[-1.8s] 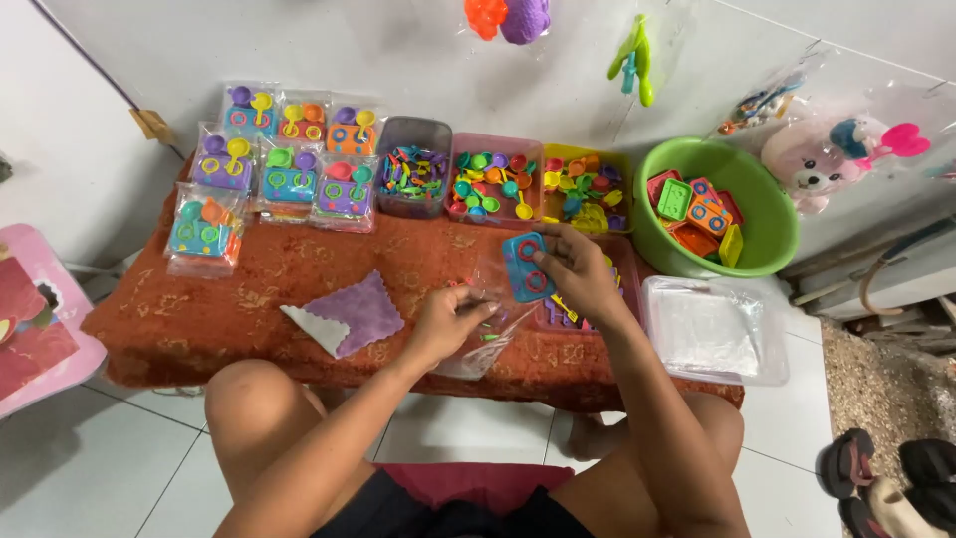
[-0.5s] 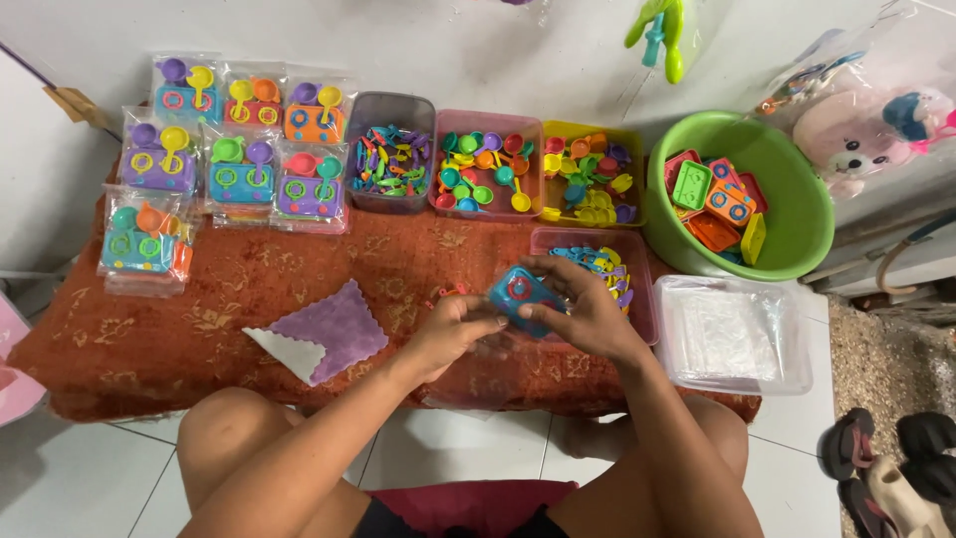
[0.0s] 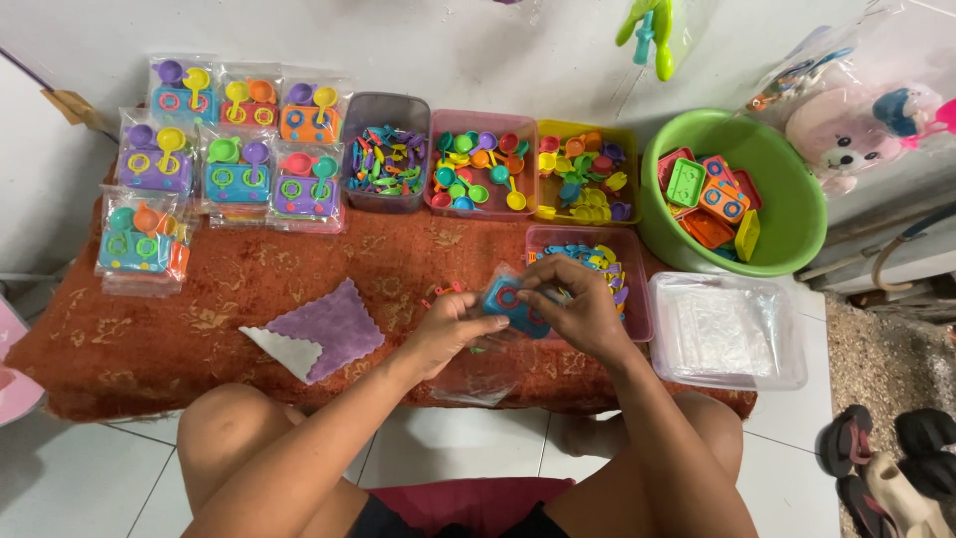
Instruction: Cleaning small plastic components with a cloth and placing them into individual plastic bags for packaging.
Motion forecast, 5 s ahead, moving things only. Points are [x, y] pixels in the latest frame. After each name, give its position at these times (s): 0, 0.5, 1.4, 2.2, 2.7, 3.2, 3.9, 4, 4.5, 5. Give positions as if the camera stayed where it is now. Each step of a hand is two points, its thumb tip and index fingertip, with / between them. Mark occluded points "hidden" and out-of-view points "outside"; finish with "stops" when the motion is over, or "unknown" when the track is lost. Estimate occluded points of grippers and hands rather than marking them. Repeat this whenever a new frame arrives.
blue toy stove: [517, 305] [503, 301] [503, 281] [504, 291] [491, 305] [435, 318] [407, 287] [409, 290] [413, 289] [435, 323]
clear plastic bag: [484, 347] [497, 311] [506, 290] [500, 289] [497, 282] [449, 275] [410, 228] [405, 228] [387, 209] [444, 280]
small green toy utensils: [479, 345] [479, 345] [479, 345] [479, 345] [479, 345] [479, 345] [479, 345] [479, 345] [483, 318] [481, 316]
left hand: [510, 325]/[512, 310] [499, 308]/[498, 289] [512, 326]/[510, 293] [494, 335]/[496, 312] [491, 333]/[489, 294] [433, 263]/[433, 262] [396, 249]/[404, 244] [393, 246]/[402, 241] [391, 243]/[403, 238] [477, 342]/[476, 325]
right hand: [519, 297]/[522, 285] [524, 294]/[530, 257] [527, 271]/[531, 268] [506, 263]/[524, 228] [515, 254]/[532, 222] [522, 232]/[513, 215] [480, 343]/[476, 336] [480, 348]/[476, 336] [478, 325]/[474, 313] [472, 306]/[486, 285]

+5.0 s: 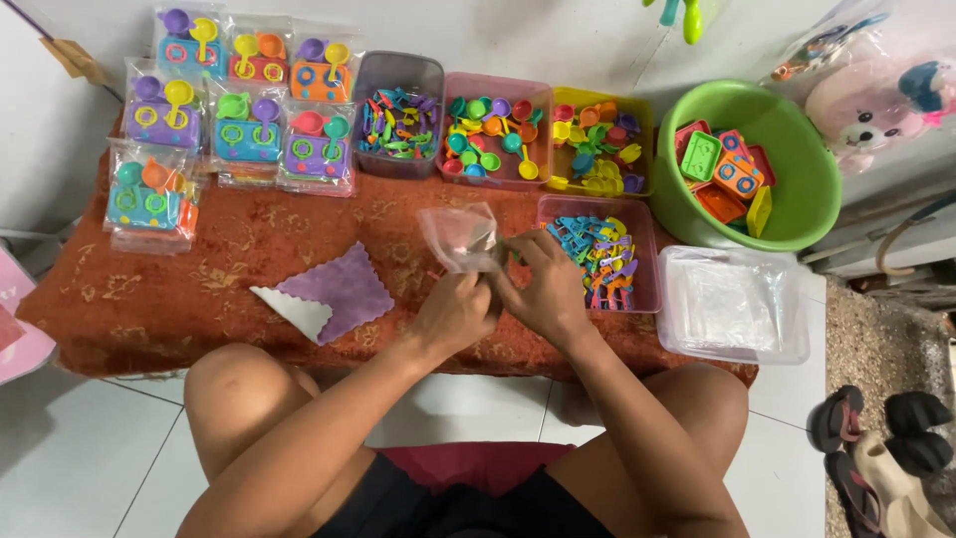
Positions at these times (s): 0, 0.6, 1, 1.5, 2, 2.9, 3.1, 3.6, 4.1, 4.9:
blue toy stove: [453, 282] [480, 324] [480, 315] [484, 315] [485, 314] [487, 315] [485, 316] [486, 318] [501, 281] [510, 325]
clear plastic bag: [460, 242] [491, 277] [491, 265] [495, 272] [495, 270] [501, 269] [498, 272] [501, 274] [519, 252] [546, 277]
small green toy utensils: [495, 280] [495, 274] [563, 203] [523, 218] [513, 224] [514, 221] [505, 231] [505, 239] [536, 234] [565, 233]
left hand: [491, 306]/[490, 289] [490, 246]/[498, 224] [495, 244]/[499, 236] [505, 255]/[511, 245] [514, 261]/[521, 245] [511, 260]/[515, 237] [517, 263]/[518, 234] [508, 257]/[509, 238] [514, 302]/[511, 273] [515, 315]/[524, 304]
right hand: [489, 267]/[504, 246] [503, 268]/[498, 286] [581, 208]/[581, 194] [531, 226]/[542, 208] [528, 231]/[533, 220] [530, 226]/[533, 216] [521, 237]/[528, 226] [506, 251]/[509, 231] [538, 233]/[545, 229] [572, 214]/[571, 204]

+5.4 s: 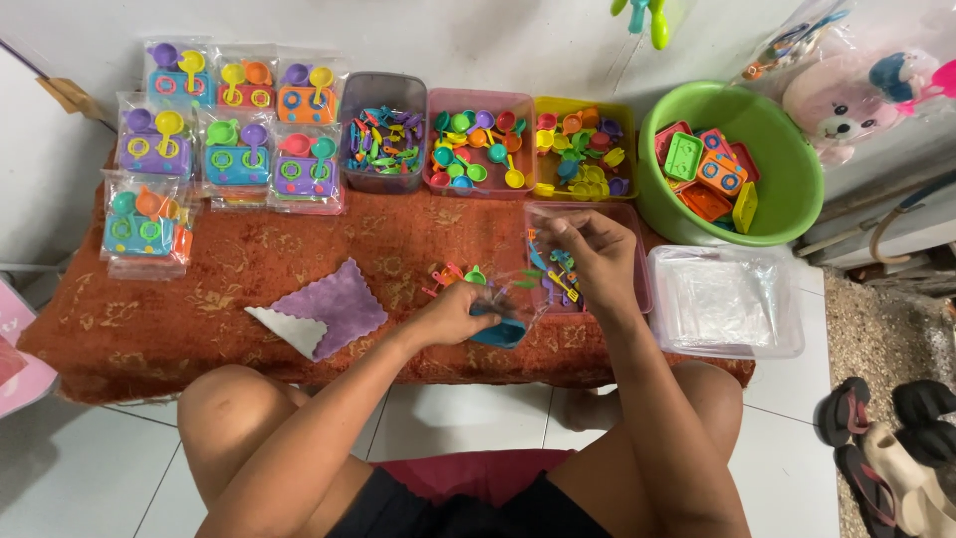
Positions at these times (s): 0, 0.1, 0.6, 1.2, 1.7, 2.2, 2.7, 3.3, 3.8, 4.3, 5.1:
blue toy stove: [499, 330] [499, 327] [482, 291] [484, 290] [485, 288] [491, 292] [487, 289] [479, 269] [482, 276] [430, 250] [438, 281]
clear plastic bag: [527, 282] [526, 279] [477, 211] [464, 205] [465, 207] [468, 211] [469, 211] [469, 200] [468, 207] [416, 197] [430, 221]
small green toy utensils: [527, 278] [521, 309] [500, 259] [494, 259] [494, 262] [498, 265] [494, 266] [486, 260] hidden hidden [439, 284]
small purple toy utensils: hidden hidden hidden hidden hidden hidden hidden [487, 295] [487, 295] [487, 295] [467, 304]
left hand: [504, 321]/[510, 313] [503, 317]/[511, 309] [480, 274]/[487, 252] [484, 278]/[484, 259] [484, 283]/[487, 263] [486, 284]/[489, 266] [485, 283]/[488, 267] [473, 271]/[485, 256] [474, 264]/[481, 238] [430, 215]/[442, 203] [422, 225]/[440, 220]
right hand: [548, 219]/[548, 222] [550, 218]/[550, 198] [514, 272]/[512, 255] [500, 268]/[504, 258] [507, 246]/[506, 267] [505, 246]/[510, 265] [505, 254]/[509, 262] [502, 252]/[504, 248] [501, 257]/[504, 254] [492, 292]/[495, 286] [480, 309]/[479, 298]

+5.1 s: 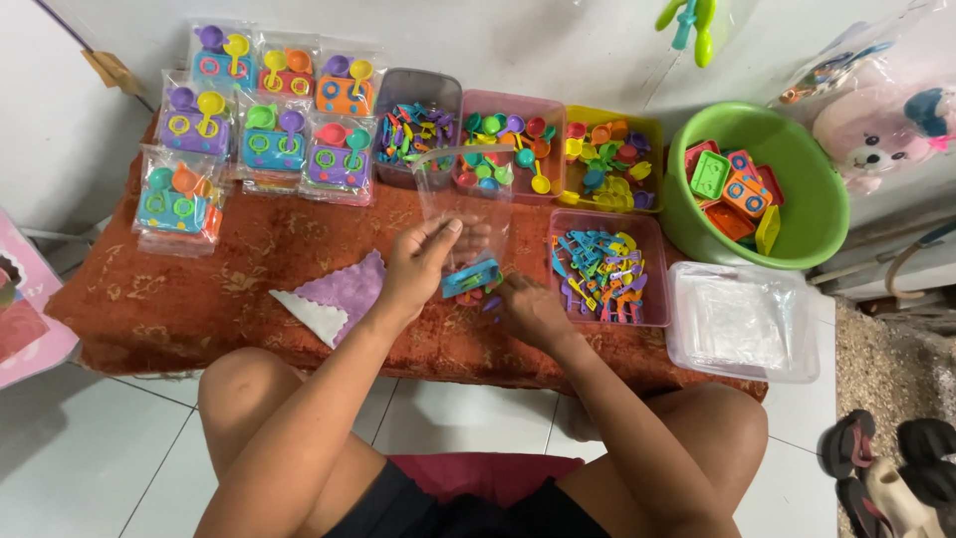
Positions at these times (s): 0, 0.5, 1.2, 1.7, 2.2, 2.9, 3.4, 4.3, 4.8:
blue toy stove: [471, 278] [469, 283] [504, 326] [506, 329] [503, 330] [508, 331] [526, 331] [521, 324] [528, 323]
clear plastic bag: [468, 218] [466, 227] [532, 275] [527, 287] [526, 287] [516, 283] [551, 278] [533, 256] [541, 250]
small green toy utensils: [471, 281] [469, 288] hidden hidden hidden hidden [533, 337] [521, 327] [529, 326]
small purple toy utensils: [493, 303] [508, 294] [566, 226] [541, 246] [533, 248] [535, 262] [578, 247] [535, 280] [538, 286]
left hand: [460, 221]/[477, 218] [456, 232]/[473, 227] [516, 287]/[530, 286] [524, 297]/[533, 295] [517, 294]/[526, 286] [522, 300]/[527, 282] [528, 334]/[537, 317] [520, 318]/[527, 306] [521, 320]/[530, 308]
right hand: [500, 310]/[499, 300] [507, 306]/[507, 294] [551, 236]/[550, 219] [538, 253]/[532, 242] [529, 253]/[519, 228] [546, 243]/[527, 239] [584, 230]/[562, 225] [544, 256]/[537, 248] [548, 249]/[538, 241]

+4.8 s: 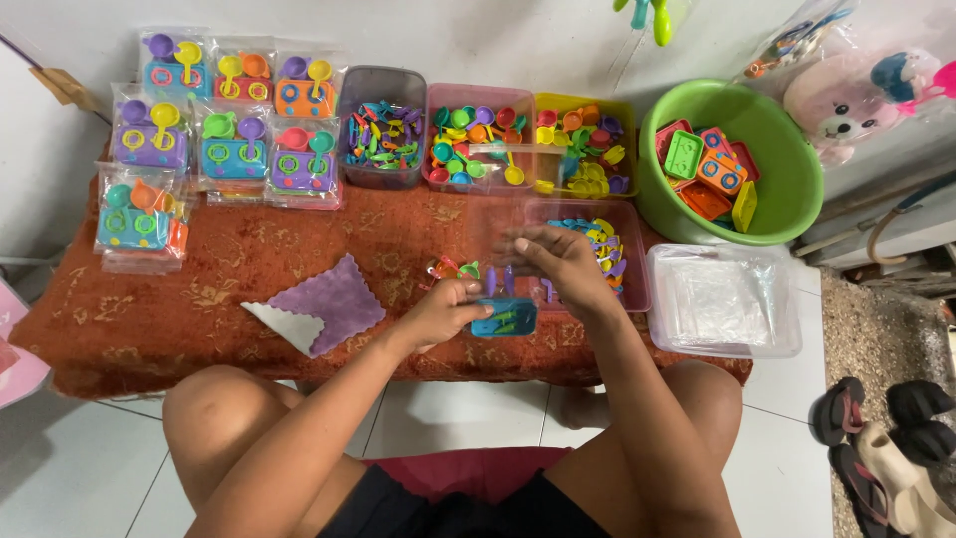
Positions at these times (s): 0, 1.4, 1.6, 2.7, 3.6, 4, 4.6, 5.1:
blue toy stove: [503, 317] [494, 287] [491, 283] stops
clear plastic bag: [511, 242] [498, 208] [494, 202] [489, 236] [492, 225] [486, 220] [488, 220] [490, 233]
small green toy utensils: [505, 320] [497, 293] [492, 289] [495, 291] [496, 290] [496, 287] [492, 293] [487, 291]
small purple toy utensils: [500, 281] [501, 272] [495, 264] [482, 265] [486, 274] [484, 270] [483, 268] [482, 280]
left hand: [496, 315]/[505, 302] [480, 276]/[489, 263] [479, 285]/[486, 257] [486, 290]/[486, 264] [477, 284]/[489, 262] [474, 283]/[482, 262] [478, 295]/[488, 263] [490, 291]/[490, 266]
right hand: [516, 242]/[506, 233] [507, 252]/[513, 242] [510, 251]/[514, 242] [485, 268]/[492, 260] [491, 263]/[497, 254] [494, 267]/[496, 249] [484, 283]/[491, 256] [484, 269]/[491, 264]

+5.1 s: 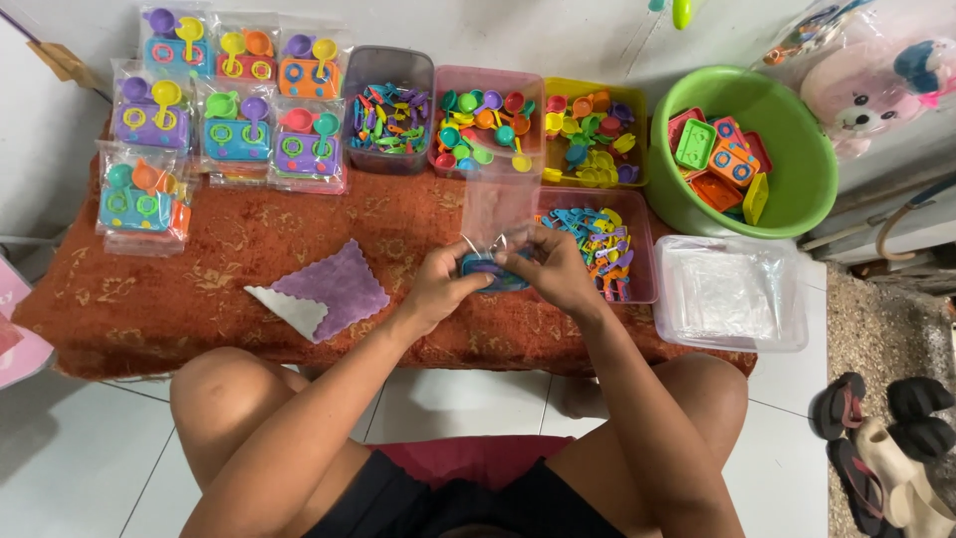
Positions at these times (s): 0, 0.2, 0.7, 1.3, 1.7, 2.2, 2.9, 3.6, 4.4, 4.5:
blue toy stove: [494, 271] [491, 270] [486, 272] [412, 237] [396, 233] [412, 244] [484, 289] [495, 298] [476, 296] [479, 296]
clear plastic bag: [497, 221] [491, 208] [467, 201] [388, 154] [369, 155] [389, 165] [493, 234] [490, 245] [506, 249] [506, 249]
small purple toy utensils: [488, 269] [494, 273] [485, 275] [411, 243] [393, 239] [410, 252] hidden hidden [472, 296] [474, 296]
small red toy utensils: hidden hidden hidden [436, 273] [430, 277] [474, 251] [536, 216] [518, 218] [528, 207] [522, 211]
left hand: [496, 281]/[497, 255] [496, 264]/[493, 250] [478, 229]/[476, 216] [397, 187]/[408, 173] [383, 178]/[392, 166] [394, 195]/[395, 163] [493, 260]/[506, 247] [475, 230]/[488, 217] [502, 258]/[511, 244] [504, 259]/[513, 244]
right hand: [492, 258]/[498, 253] [495, 245]/[496, 243] [510, 236]/[502, 234] [465, 268]/[457, 258] [433, 269]/[422, 261] [490, 253]/[504, 230] [534, 219]/[541, 219] [527, 233]/[531, 233] [559, 201]/[569, 179] [551, 206]/[561, 182]

